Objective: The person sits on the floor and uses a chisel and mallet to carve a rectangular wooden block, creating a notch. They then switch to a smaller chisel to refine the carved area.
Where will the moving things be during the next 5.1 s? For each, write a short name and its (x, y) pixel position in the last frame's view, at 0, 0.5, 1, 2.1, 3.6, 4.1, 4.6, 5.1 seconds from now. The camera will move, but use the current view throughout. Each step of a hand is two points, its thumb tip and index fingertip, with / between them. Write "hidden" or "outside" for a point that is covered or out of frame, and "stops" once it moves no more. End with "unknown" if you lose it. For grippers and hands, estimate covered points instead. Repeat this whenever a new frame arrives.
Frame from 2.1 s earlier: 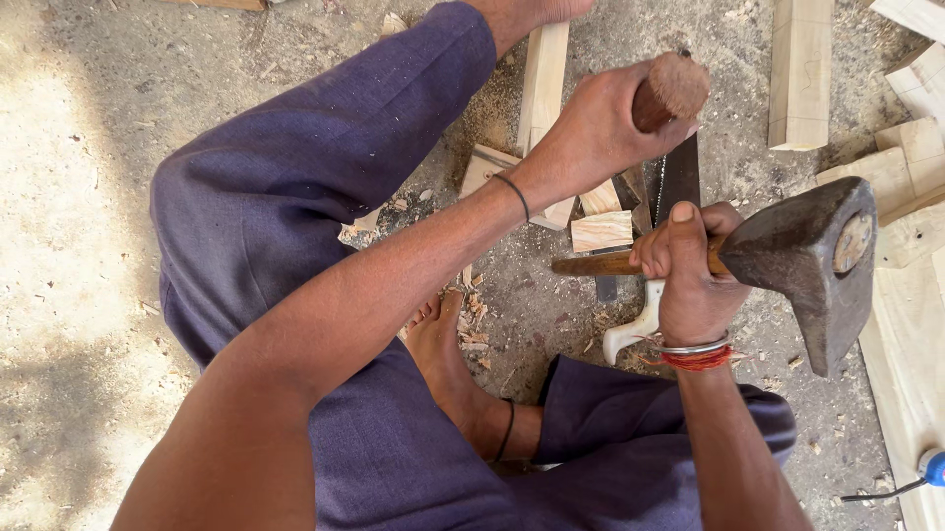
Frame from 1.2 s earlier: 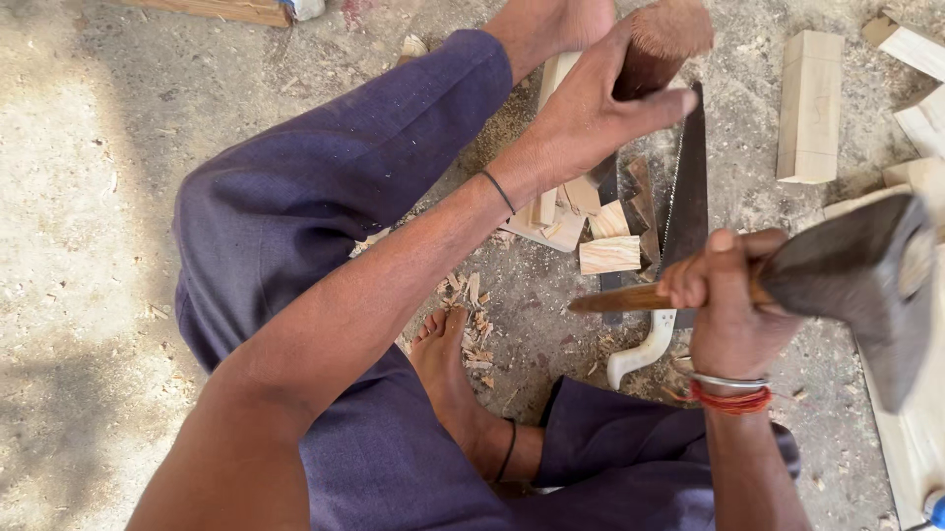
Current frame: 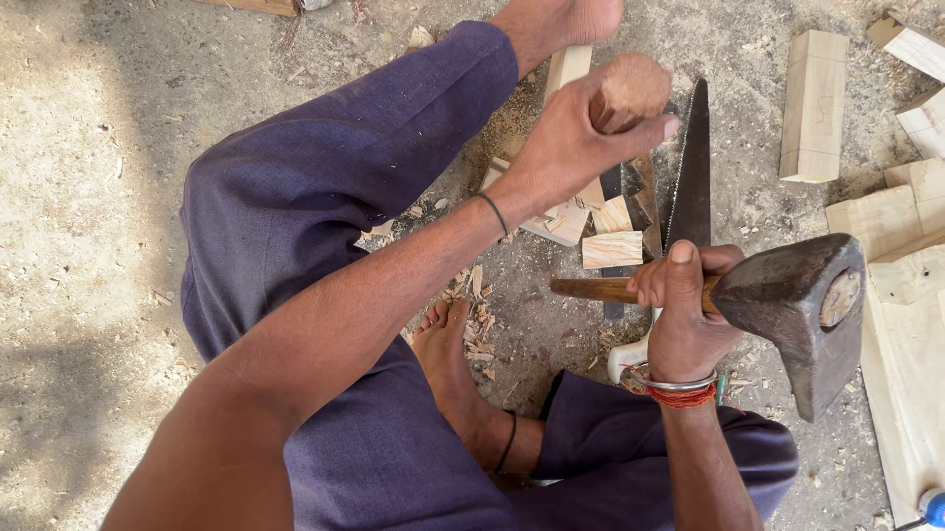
large chisel with brown wooden handle: (620, 100) (656, 128) (651, 114) (607, 64) (597, 79) (599, 105) (595, 104) (594, 89)
adze hammer with wooden handle: (723, 295) (831, 277) (864, 266) (816, 286) (741, 302) (734, 299) (722, 294) (718, 291)
left hand: (668, 136)/(654, 101) (679, 161)/(661, 146) (679, 152)/(671, 129) (642, 97)/(628, 71) (634, 114)/(614, 94) (635, 144)/(620, 129) (632, 139)/(613, 117) (633, 130)/(613, 114)
right hand: (688, 252)/(688, 272) (943, 208)/(825, 254) outside/(892, 226) (760, 243)/(760, 282) (689, 253)/(689, 295) (685, 248)/(684, 289) (674, 241)/(674, 281) (676, 246)/(675, 283)

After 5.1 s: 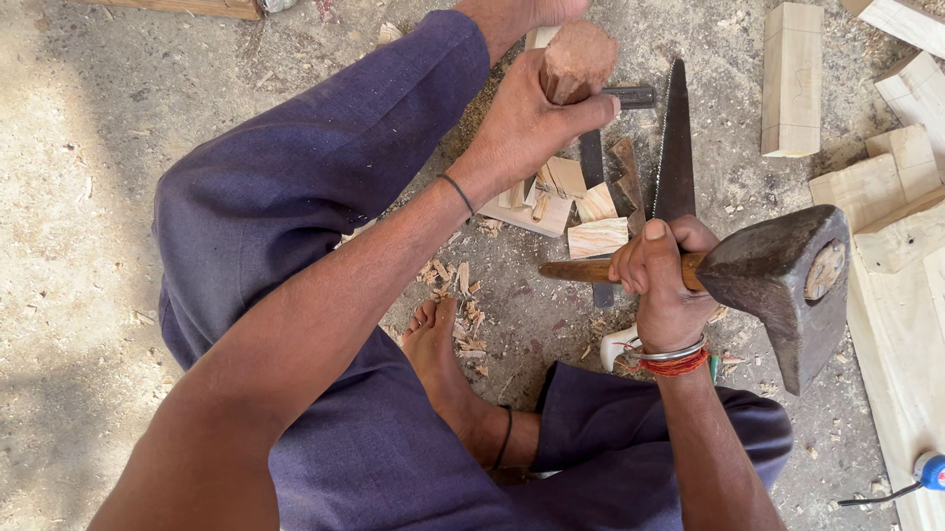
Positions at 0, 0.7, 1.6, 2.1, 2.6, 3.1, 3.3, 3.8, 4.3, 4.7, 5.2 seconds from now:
large chisel with brown wooden handle: (570, 74) (597, 117) (562, 49) (566, 61) (582, 61) (609, 75) (599, 77) (580, 84) (567, 39) (552, 39) (600, 43)
adze hammer with wooden handle: (706, 271) (689, 175) (707, 285) (696, 286) (697, 285) (803, 199) (708, 139) (721, 149) (727, 261) (710, 263) (771, 196)
left hand: (612, 114)/(591, 99) (631, 145)/(624, 129) (614, 82)/(590, 81) (608, 94)/(588, 84) (620, 97)/(606, 78) (640, 111)/(630, 85) (631, 112)/(619, 90) (613, 121)/(601, 103) (610, 72)/(594, 70) (604, 69)/(588, 60) (637, 79)/(628, 46)
right hand: (661, 229)/(663, 266) (656, 179)/(679, 215) (657, 245)/(660, 272) (650, 243)/(656, 272) (651, 244)/(652, 267) (774, 132)/(734, 191) (666, 120)/(678, 155) (681, 140)/(683, 180) (680, 219)/(678, 264) (662, 216)/(661, 256) (721, 151)/(708, 213)

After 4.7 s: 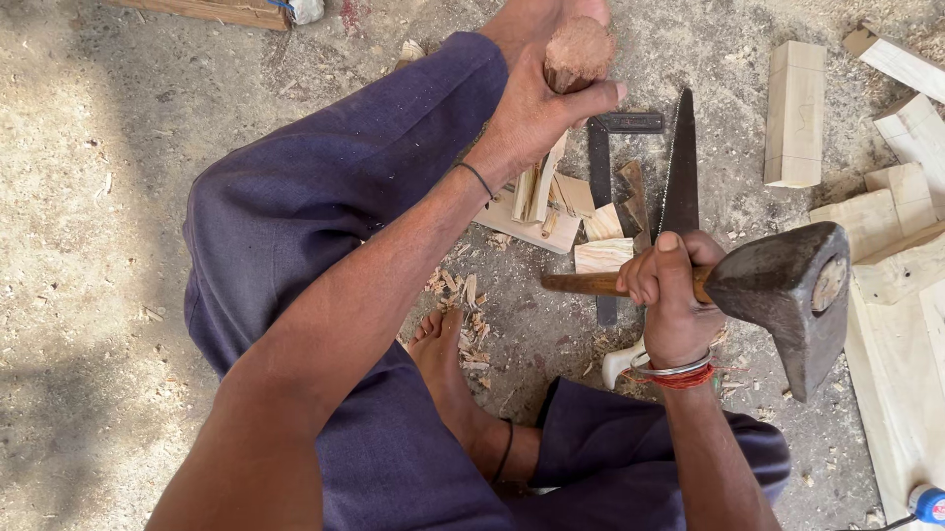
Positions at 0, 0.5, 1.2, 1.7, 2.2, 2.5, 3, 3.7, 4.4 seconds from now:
large chisel with brown wooden handle: (571, 66) (616, 72) (618, 71) (576, 45) (576, 44) (574, 47) (566, 44) (592, 63) (653, 67)
adze hammer with wooden handle: (716, 285) (778, 224) (741, 117) (727, 236) (722, 262) (721, 262) (721, 261) (723, 141) (768, 160)
left hand: (620, 97)/(605, 87) (651, 107)/(643, 77) (636, 111)/(628, 86) (610, 68)/(598, 33) (617, 71)/(605, 47) (620, 74)/(605, 47) (612, 70)/(605, 37) (629, 102)/(620, 73) (675, 105)/(669, 64)
right hand: (672, 238)/(669, 276) (732, 180)/(717, 237) (688, 91)/(691, 138) (671, 195)/(677, 231) (677, 215)/(678, 258) (675, 214)/(674, 255) (678, 214)/(675, 252) (680, 125)/(672, 145) (735, 75)/(729, 133)

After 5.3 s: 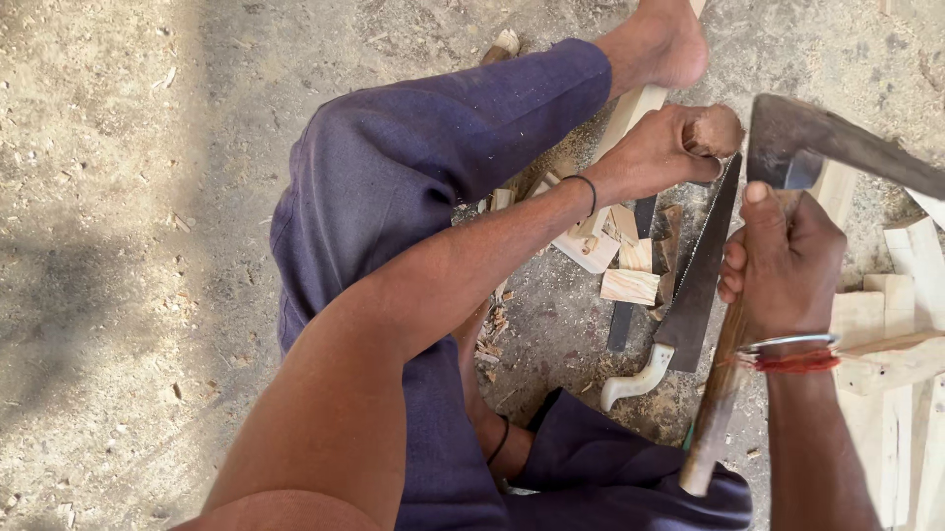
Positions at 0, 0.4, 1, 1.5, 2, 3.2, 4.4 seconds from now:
large chisel with brown wooden handle: (703, 136) (706, 150) (695, 99) (698, 107) (723, 124) (703, 165) (701, 159)
adze hammer with wooden handle: (775, 221) (765, 327) (788, 323) (780, 317) (811, 269) (760, 234) (822, 282)
left hand: (716, 188)/(720, 156) (729, 184)/(727, 137) (725, 137)/(710, 113) (732, 140)/(715, 110) (752, 169)/(743, 140) (728, 216)/(729, 188) (725, 200)/(723, 177)
right hand: (759, 201)/(750, 238) (732, 274)/(721, 311) (764, 269)/(745, 309) (748, 264)/(737, 301) (806, 204)/(777, 229) (747, 217)/(732, 252) (812, 231)/(771, 272)

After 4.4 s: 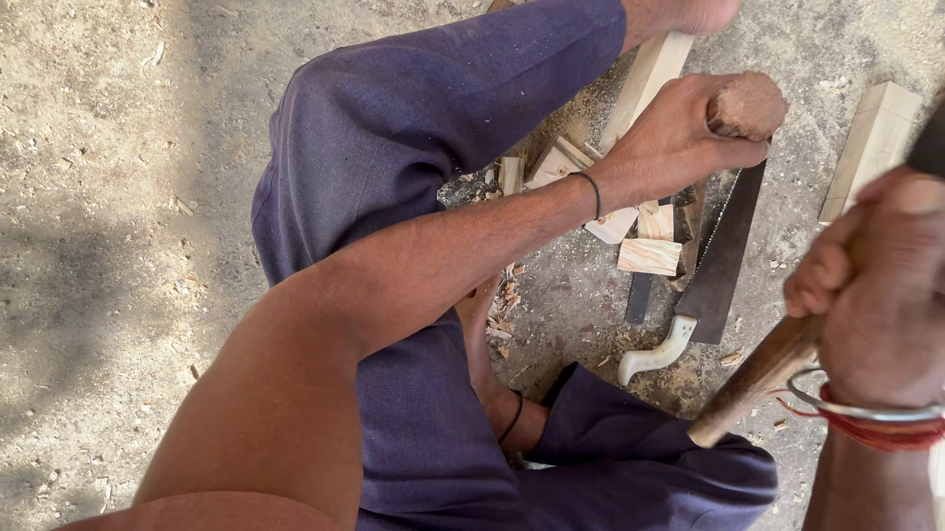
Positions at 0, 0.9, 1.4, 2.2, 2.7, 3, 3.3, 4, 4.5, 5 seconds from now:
large chisel with brown wooden handle: (732, 112) (716, 89) (725, 99) (706, 115) (686, 104) (676, 141) (651, 151) (613, 162) (718, 56) outside
adze hammer with wooden handle: (871, 251) (908, 241) (878, 224) (782, 195) (788, 322) (788, 340) (775, 343) (758, 339) outside (890, 304)
left hand: (759, 159)/(757, 132) (745, 135)/(734, 102) (749, 147)/(740, 113) (737, 156)/(736, 121) (712, 141)/(709, 117) (703, 172)/(698, 153) (693, 182)/(680, 166) (680, 189)/(647, 161) (813, 78)/(768, 57) (691, 265)/(659, 250)
right hand: (862, 192)/(811, 240) outside/(862, 238) (886, 203)/(834, 233) (753, 170)/(737, 207) (765, 260)/(757, 292) (766, 282)/(755, 312) (764, 291)/(751, 325) (717, 299)/(708, 327) outside (859, 319)/(915, 344)

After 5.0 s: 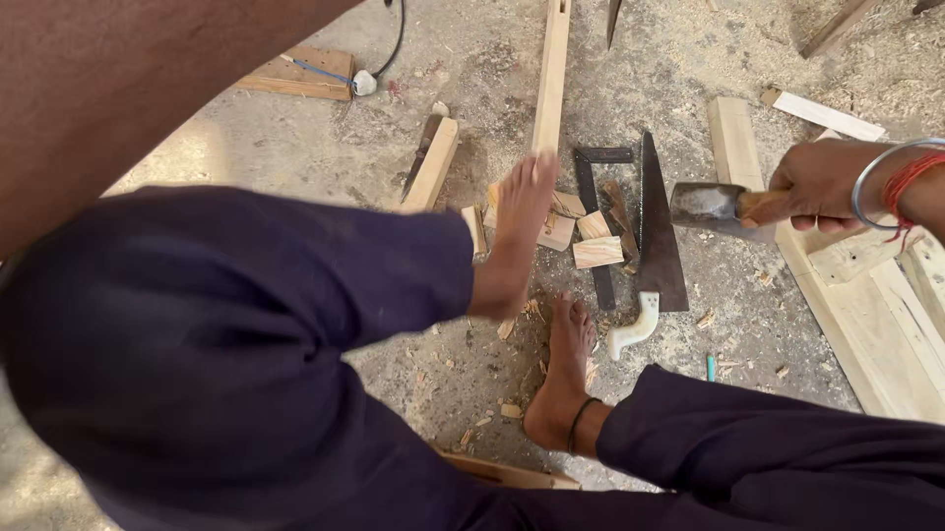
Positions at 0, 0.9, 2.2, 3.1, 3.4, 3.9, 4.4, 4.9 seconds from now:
large chisel with brown wooden handle: (613, 18) (595, 144) (587, 190) (611, 271) (643, 269) (542, 224) (557, 178) (548, 222)
adze hammer with wooden handle: (753, 207) (723, 220) stops
long wooden beam with mortise and tenon: (552, 81) (552, 81) (556, 133) (545, 130) (501, 134) (376, 281) (384, 289) (351, 233)
left hand: (588, 205)/(573, 213) (596, 81)/(592, 113) (541, 129)/(567, 132) (523, 120)/(549, 105) (472, 137)/(485, 112) (461, 338)/(460, 318) (444, 307)/(441, 270) (364, 248)/(354, 226)
right hand: (742, 226)/(788, 228) (677, 154)/(671, 167) (560, 206)/(579, 218) (597, 283)/(614, 273) (631, 287)/(624, 233) (553, 211)/(516, 188) (545, 196)/(544, 176) (542, 238)/(550, 220)

